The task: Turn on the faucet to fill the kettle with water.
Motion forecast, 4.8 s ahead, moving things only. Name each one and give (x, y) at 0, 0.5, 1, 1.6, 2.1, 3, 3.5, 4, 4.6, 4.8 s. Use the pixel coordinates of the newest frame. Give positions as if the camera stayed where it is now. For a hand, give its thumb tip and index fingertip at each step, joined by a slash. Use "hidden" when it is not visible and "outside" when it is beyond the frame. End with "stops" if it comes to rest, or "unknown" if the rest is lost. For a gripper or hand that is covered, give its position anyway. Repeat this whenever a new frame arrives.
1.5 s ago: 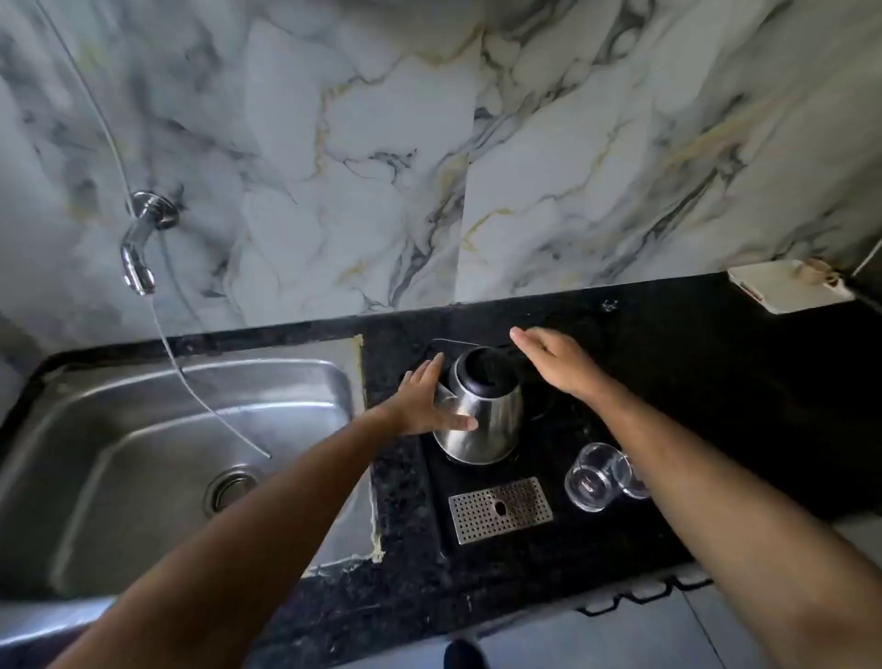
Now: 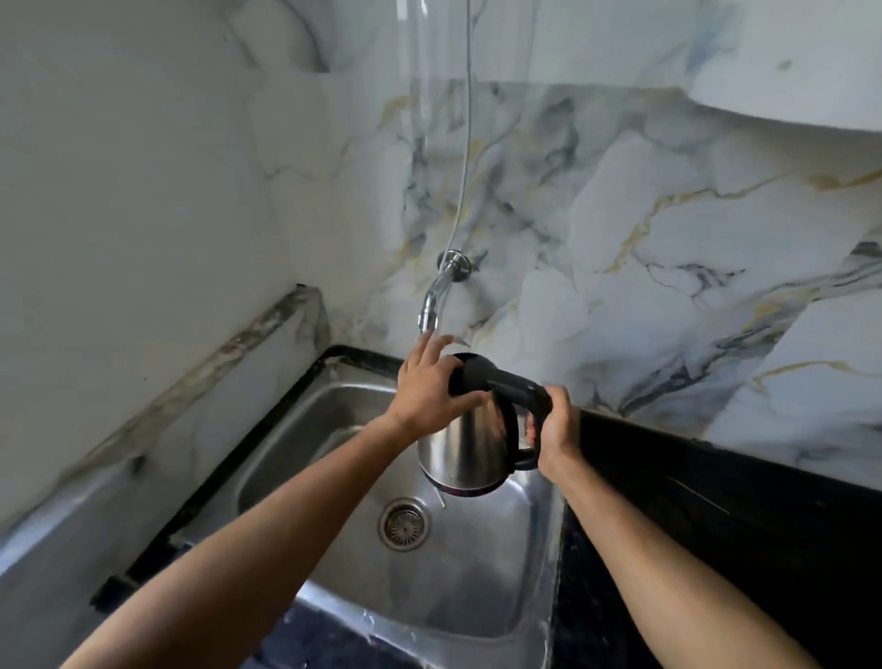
stainless steel electric kettle: (469, 430) (442, 409) (426, 405) (426, 397) stops
left hand: (484, 392)/(463, 361) (461, 378)/(458, 340) (430, 314)/(414, 304) (436, 319)/(422, 306) (381, 256)/(418, 297) (383, 253)/(425, 297) (385, 253)/(426, 297) (385, 254)/(426, 297) (422, 306)/(423, 302) (425, 317)/(425, 312)
right hand: (541, 387)/(532, 415) (512, 385)/(498, 409) (492, 380)/(479, 398) (490, 372)/(475, 388) (492, 368)/(475, 385) (492, 362)/(477, 386) (490, 361)/(473, 388) (489, 361)/(472, 387) stops

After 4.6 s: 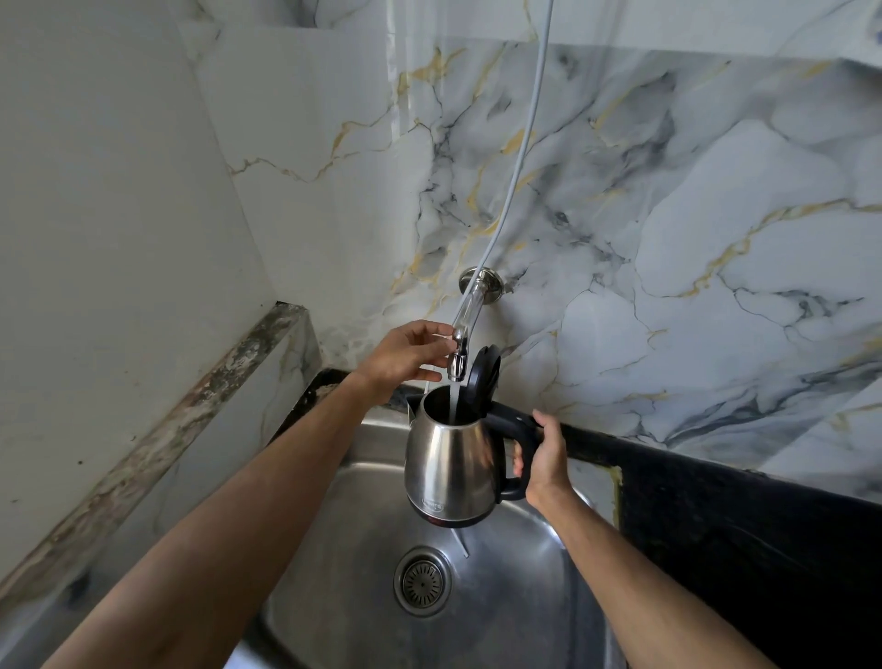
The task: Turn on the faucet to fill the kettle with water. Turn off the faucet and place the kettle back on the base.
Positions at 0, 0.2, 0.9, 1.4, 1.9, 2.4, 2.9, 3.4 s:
stainless steel electric kettle: (455, 459) (456, 458) (465, 465) (518, 542) (626, 611) outside outside outside
left hand: (454, 348)/(452, 339) (457, 361)/(454, 351) (479, 339)/(455, 309) (519, 491)/(515, 457) (667, 573)/(636, 512) (766, 586)/(789, 595) outside outside
right hand: (532, 412)/(514, 441) (534, 413)/(515, 439) (541, 421)/(529, 449) (611, 489)/(603, 528) (742, 548)/(734, 606) outside outside outside

